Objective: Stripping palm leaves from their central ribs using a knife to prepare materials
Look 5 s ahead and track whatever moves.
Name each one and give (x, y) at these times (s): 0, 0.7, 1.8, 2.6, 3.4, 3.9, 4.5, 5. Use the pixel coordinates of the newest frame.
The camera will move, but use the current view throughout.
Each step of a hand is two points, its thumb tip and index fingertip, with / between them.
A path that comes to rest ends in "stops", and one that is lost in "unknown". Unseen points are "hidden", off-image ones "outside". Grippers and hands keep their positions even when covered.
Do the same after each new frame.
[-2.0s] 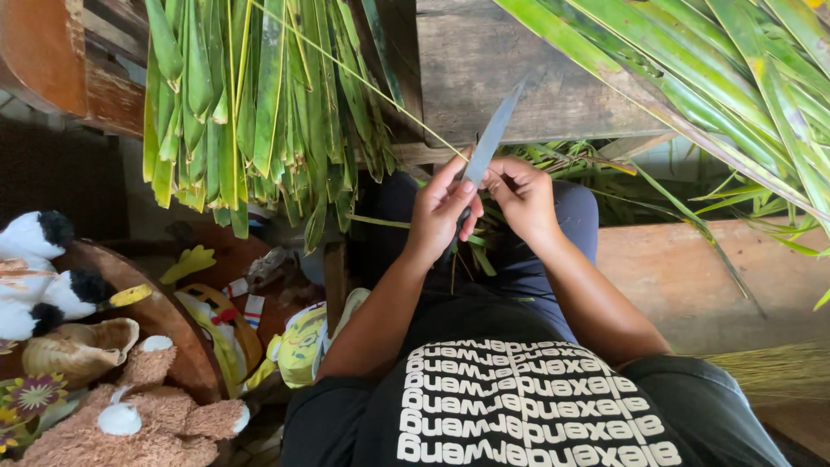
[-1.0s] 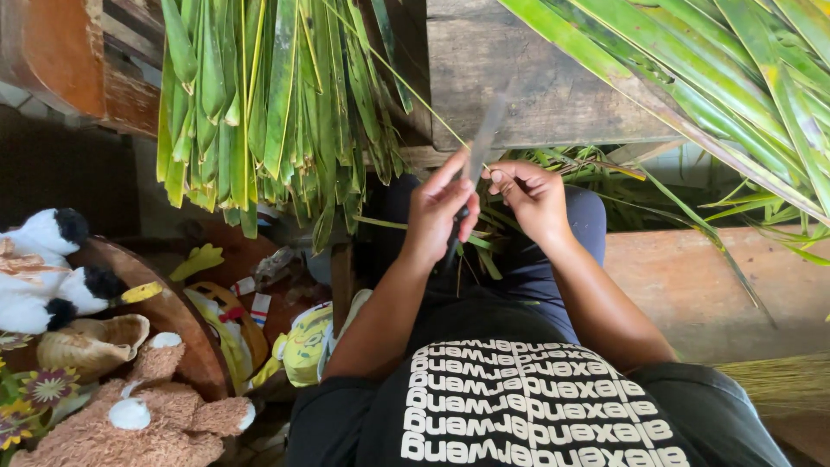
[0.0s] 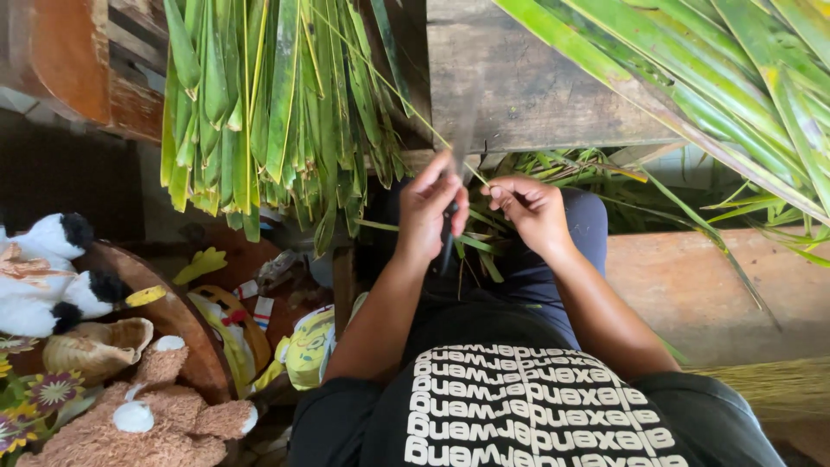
knife with black handle: (458, 158) (478, 165) (471, 164) (433, 148) (476, 166) (473, 165) (485, 172) (468, 166)
thin palm leaf rib: (444, 141) (454, 129) (461, 138) (463, 154) (462, 144) (459, 144) (470, 149) (483, 170)
left hand: (455, 180)/(447, 146) (475, 185)/(460, 145) (468, 182)/(458, 143) (432, 160)/(417, 125) (474, 186)/(464, 150) (470, 185)/(458, 149) (482, 192)/(471, 155) (469, 181)/(456, 144)
right hand: (493, 191)/(486, 187) (487, 160)/(483, 158) (496, 167)/(493, 163) (501, 180)/(499, 173) (484, 162)/(482, 157) (485, 172)/(481, 166) (490, 171)/(488, 168) (497, 182)/(492, 175)

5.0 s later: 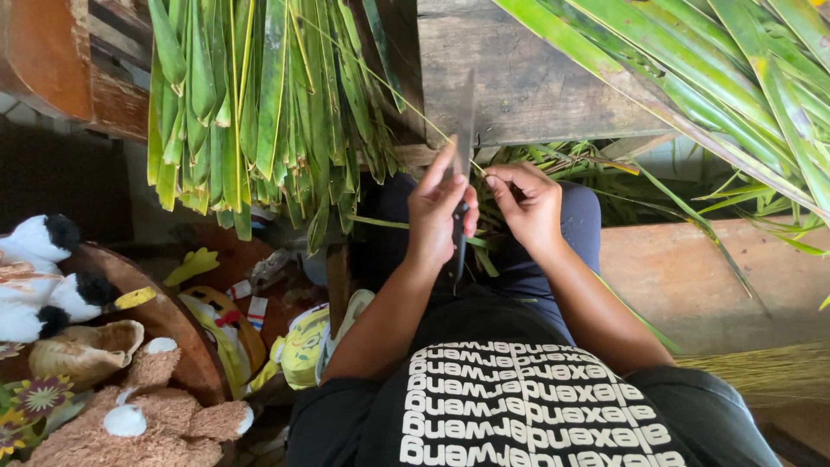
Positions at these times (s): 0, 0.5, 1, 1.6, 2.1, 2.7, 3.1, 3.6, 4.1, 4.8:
knife with black handle: (462, 163) (452, 155) (474, 159) (465, 159) (461, 156) (466, 157) (475, 162) (477, 160) (469, 160) (446, 148)
thin palm leaf rib: (477, 167) (476, 168) (482, 167) (482, 169) (481, 172) (483, 172) (485, 172) (487, 170) (506, 213) (498, 259)
left hand: (463, 178)/(450, 141) (454, 173)/(440, 139) (471, 183)/(461, 147) (465, 177)/(455, 141) (458, 176)/(446, 142) (464, 176)/(453, 143) (471, 181)/(462, 148) (473, 181)/(464, 148) (467, 176)/(457, 142) (444, 163)/(431, 130)

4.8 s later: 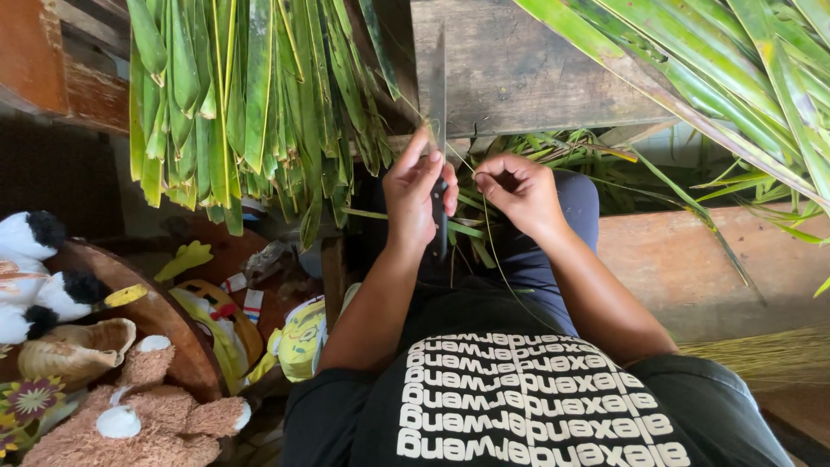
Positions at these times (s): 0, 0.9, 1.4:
knife with black handle: (440, 140) (424, 129) (469, 149)
thin palm leaf rib: (494, 253) (503, 230) (504, 175)
left hand: (438, 156)/(424, 122) (424, 142)/(401, 98) (463, 170)/(458, 123)
right hand: (481, 181)/(480, 179) (493, 149)/(490, 144) (470, 147)/(471, 148)

